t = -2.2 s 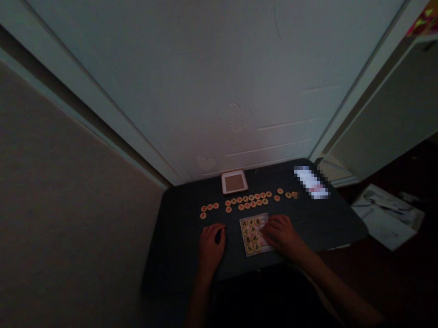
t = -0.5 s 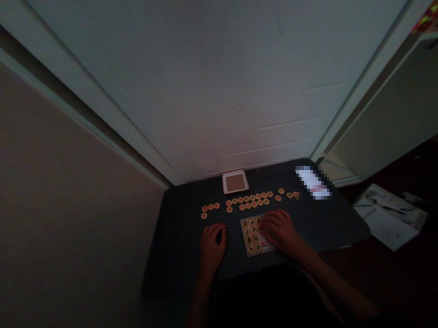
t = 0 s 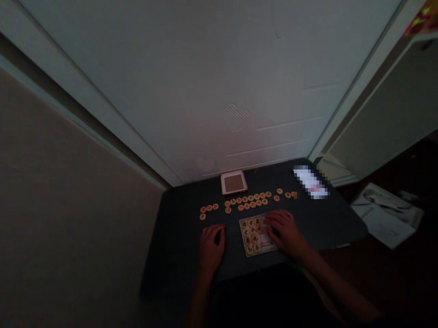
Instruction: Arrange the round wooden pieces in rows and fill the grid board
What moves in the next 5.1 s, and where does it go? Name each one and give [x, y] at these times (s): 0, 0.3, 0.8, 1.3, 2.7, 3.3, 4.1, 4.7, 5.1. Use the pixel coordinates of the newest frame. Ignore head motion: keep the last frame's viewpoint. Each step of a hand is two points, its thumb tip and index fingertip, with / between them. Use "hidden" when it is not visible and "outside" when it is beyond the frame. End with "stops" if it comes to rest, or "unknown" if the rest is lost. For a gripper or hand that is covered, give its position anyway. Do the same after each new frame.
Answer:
round wooden chess piece: [287, 195] [287, 195] [287, 195] [287, 195] [287, 195] [287, 195] [287, 195] [288, 206] [279, 212]
left hand: [224, 232]/[226, 228] [224, 232]/[226, 228] [225, 230]/[227, 226] [234, 213]/[236, 209] [232, 208]/[232, 202] [277, 198]/[281, 194] [281, 212]/[290, 208] [228, 227]/[229, 222] [244, 228]/[247, 222]
right hand: [268, 229]/[263, 224] [282, 223]/[278, 216] [285, 224]/[280, 218] [285, 223]/[280, 218] [285, 223]/[280, 218] [292, 216]/[289, 214] [298, 214]/[294, 209] [287, 211]/[285, 205] [281, 218]/[278, 211]

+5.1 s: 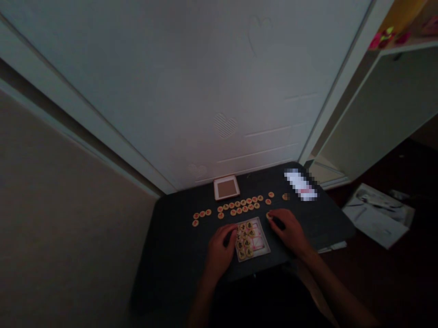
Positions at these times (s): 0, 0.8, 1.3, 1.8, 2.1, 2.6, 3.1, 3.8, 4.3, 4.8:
round wooden chess piece: [269, 216] [249, 231] [252, 231] [254, 233] [251, 230] [250, 230] [249, 231] [250, 233] stops
left hand: [235, 233]/[238, 227] [252, 232]/[254, 228] [252, 236]/[254, 231] [253, 239]/[254, 235] [251, 236]/[251, 232] [253, 236]/[251, 234] [250, 235]/[250, 235] [253, 236]/[251, 236] stops
right hand: [272, 222]/[269, 215] [260, 239]/[255, 229] [259, 237]/[255, 229] [261, 239]/[256, 232] [258, 240]/[253, 232] [258, 242]/[253, 232] [257, 243]/[253, 233] stops

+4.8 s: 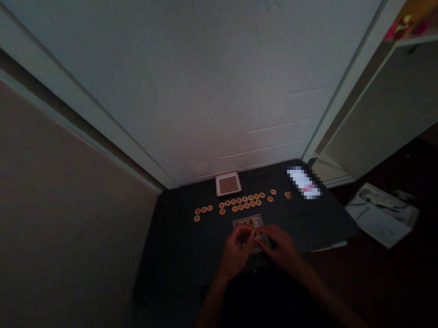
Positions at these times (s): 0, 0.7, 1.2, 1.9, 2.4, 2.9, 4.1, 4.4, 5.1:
left hand: [254, 236]/[254, 234] [256, 235]/[254, 234] [240, 233]/[241, 233] [237, 236]/[238, 236] stops
right hand: [259, 243]/[255, 233] [259, 243]/[255, 233] [260, 240]/[257, 234] [258, 243]/[256, 239] [258, 242]/[257, 238] [258, 243]/[258, 241] [257, 243]/[255, 242] [257, 243]/[255, 242] [263, 236]/[258, 234]

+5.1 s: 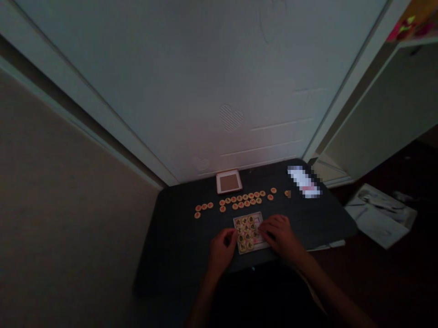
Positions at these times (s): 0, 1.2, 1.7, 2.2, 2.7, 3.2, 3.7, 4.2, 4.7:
round wooden chess piece: [259, 200] [259, 200] [259, 200] [259, 200] [259, 200] [262, 204] [271, 211] [269, 212] [269, 214]
left hand: [237, 233]/[238, 233] [218, 219]/[218, 216] [218, 214]/[219, 209] [234, 206]/[241, 199] [259, 198]/[266, 195] [261, 210]/[267, 207] [259, 220]/[269, 214] [225, 227]/[228, 222] [225, 228]/[228, 224]
right hand: [263, 233]/[259, 231] [278, 227]/[274, 221] [278, 227]/[274, 221] [278, 226]/[274, 220] [278, 226]/[274, 220] [278, 226]/[274, 220] [278, 225]/[274, 219] [270, 221]/[267, 213] [270, 219]/[269, 213]

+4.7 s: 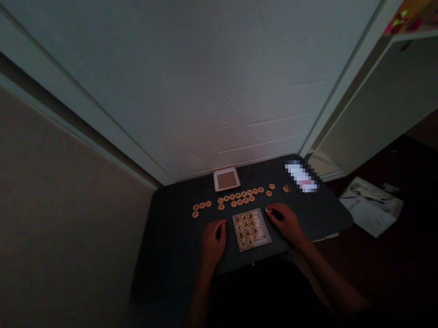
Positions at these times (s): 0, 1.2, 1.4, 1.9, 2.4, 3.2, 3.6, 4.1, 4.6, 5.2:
round wooden chess piece: [268, 210] [261, 224] [252, 233] [251, 240] [258, 246] [257, 240] stops
left hand: [224, 226]/[227, 222] [241, 232]/[242, 228] [255, 236]/[256, 231] [251, 240]/[255, 232] [257, 248]/[257, 243] [256, 244]/[256, 238] [255, 242]/[255, 235] [257, 244]/[257, 235] stops
right hand: [269, 215]/[268, 209] [264, 230]/[260, 220] [259, 242]/[252, 233] [262, 243]/[256, 235] [263, 249]/[258, 242] [265, 246]/[258, 241] [262, 249]/[257, 236] [264, 247]/[257, 234] [264, 247]/[259, 239] [265, 246]/[260, 240]

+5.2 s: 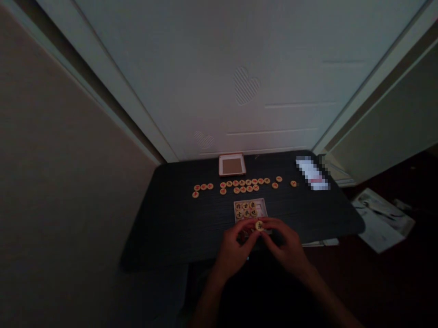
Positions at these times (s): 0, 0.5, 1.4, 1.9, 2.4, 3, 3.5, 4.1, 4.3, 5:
left hand: [258, 232]/[259, 222] [260, 232]/[262, 222] [254, 230]/[256, 224] [241, 237]/[239, 222] [241, 238]/[238, 231] [241, 238]/[238, 231] [241, 238]/[239, 231] [243, 239]/[239, 234] stops

